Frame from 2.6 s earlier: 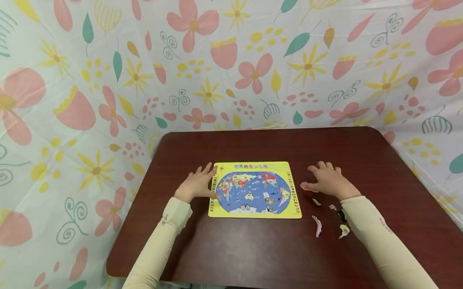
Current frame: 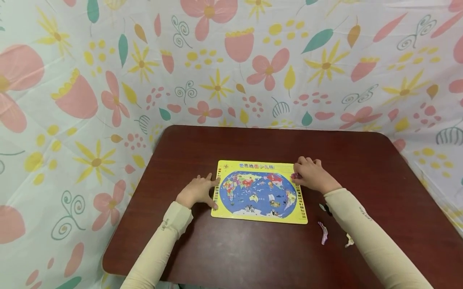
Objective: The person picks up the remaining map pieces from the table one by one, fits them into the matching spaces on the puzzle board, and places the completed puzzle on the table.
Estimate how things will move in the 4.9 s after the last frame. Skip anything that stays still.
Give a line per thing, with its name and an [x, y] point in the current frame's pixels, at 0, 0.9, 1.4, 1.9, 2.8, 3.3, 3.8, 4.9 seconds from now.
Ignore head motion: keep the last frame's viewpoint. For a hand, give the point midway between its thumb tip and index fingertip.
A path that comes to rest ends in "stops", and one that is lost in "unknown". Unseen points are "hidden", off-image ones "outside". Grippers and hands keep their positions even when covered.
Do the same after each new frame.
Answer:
red-pink map piece: [294, 177] [272, 176] [272, 178] [271, 177] [272, 177] [272, 177] [276, 178] [276, 178]
right hand: [302, 179] [280, 178] [279, 181] [277, 179] [277, 180] [278, 178] [292, 175] [330, 201]

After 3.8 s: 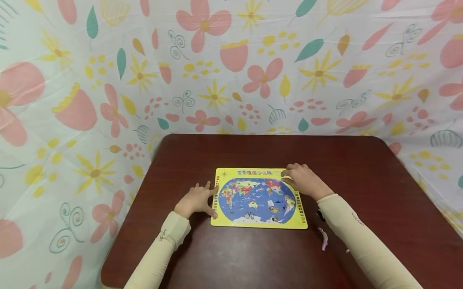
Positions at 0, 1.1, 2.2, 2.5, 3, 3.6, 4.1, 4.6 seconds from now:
small green map piece: [322, 212] [322, 212] [321, 211] [321, 211] [320, 209] [309, 199] [297, 192] [284, 190]
right hand: [290, 179] [328, 205] [330, 214] [329, 213] [327, 212] [319, 202] [306, 195] [292, 193]

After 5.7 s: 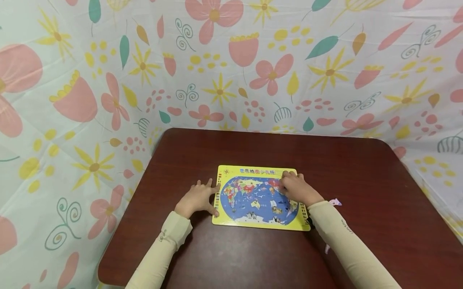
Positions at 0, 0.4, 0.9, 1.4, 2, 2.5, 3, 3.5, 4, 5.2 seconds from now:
pale pink map piece: [336, 202] [336, 202] [336, 202] [336, 202] [336, 202] [336, 202] [335, 202] [334, 202] [326, 197] [281, 187]
right hand: [291, 192] [293, 194] [296, 193] [312, 190] [333, 199] [342, 202] [343, 203] [342, 203] [335, 199] [291, 191]

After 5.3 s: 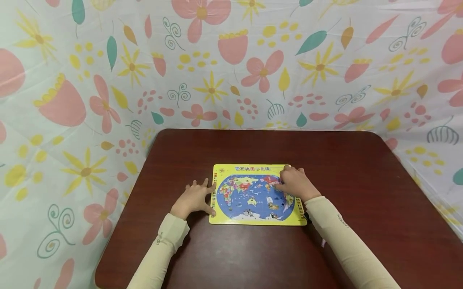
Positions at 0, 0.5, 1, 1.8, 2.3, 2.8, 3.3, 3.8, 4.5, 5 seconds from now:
long curved lilac map piece: [323, 242] [323, 242] [323, 242] [323, 242] [323, 242] [323, 242] [326, 236] [327, 234] [335, 240] [332, 237]
right hand: [285, 186] [283, 187] [283, 183] [297, 189] [310, 202] [319, 222] [325, 236] [328, 235] [334, 241] [332, 238]

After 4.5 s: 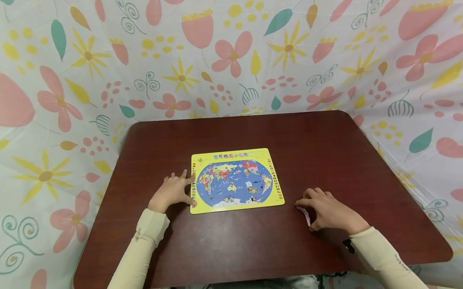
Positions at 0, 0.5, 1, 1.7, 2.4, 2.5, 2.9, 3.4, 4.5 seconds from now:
long curved lilac map piece: [307, 216] [305, 214] [290, 194] [268, 186] stops
right hand: [309, 217] [307, 215] [294, 196] [271, 187] [269, 190] [270, 190] [271, 191] [275, 186] [326, 214]

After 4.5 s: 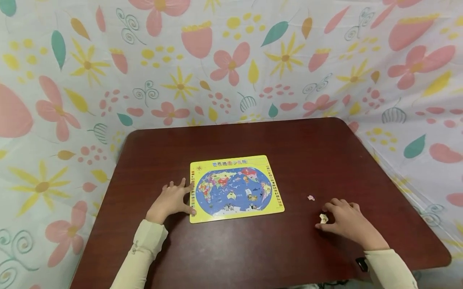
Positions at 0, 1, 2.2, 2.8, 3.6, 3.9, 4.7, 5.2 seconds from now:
pale yellow map piece: [323, 218] [322, 217] [292, 191] [270, 187] stops
right hand: [326, 220] [328, 222] [298, 197] [276, 192] [273, 191] [274, 190] [271, 191] [271, 192]

